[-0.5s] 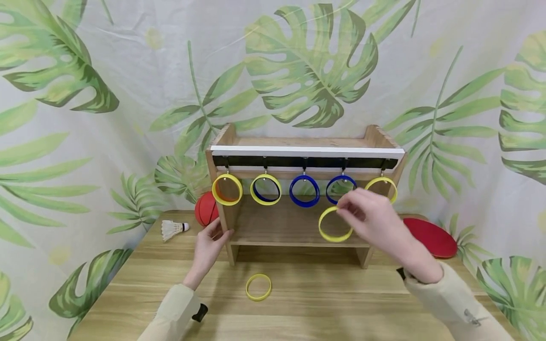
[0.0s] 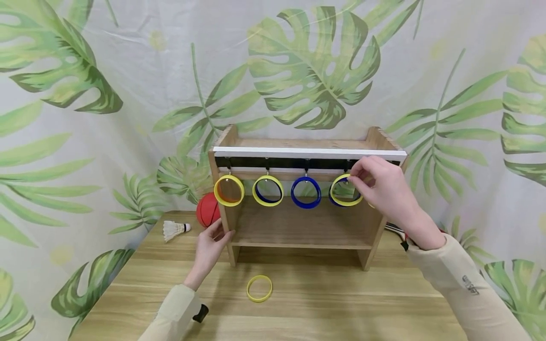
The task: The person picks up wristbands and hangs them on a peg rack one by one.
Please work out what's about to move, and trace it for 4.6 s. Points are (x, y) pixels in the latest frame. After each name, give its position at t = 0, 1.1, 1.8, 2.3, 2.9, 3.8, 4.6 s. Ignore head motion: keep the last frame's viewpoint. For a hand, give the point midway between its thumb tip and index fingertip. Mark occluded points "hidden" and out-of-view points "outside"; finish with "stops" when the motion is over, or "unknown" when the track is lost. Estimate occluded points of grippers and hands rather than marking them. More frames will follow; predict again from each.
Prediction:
yellow wristband: (259, 288) (259, 288) (260, 288) (271, 293) (329, 252) (386, 193) (381, 196)
right hand: (341, 179) (278, 269) (261, 281) (267, 276) (323, 239) (380, 180) (379, 184)

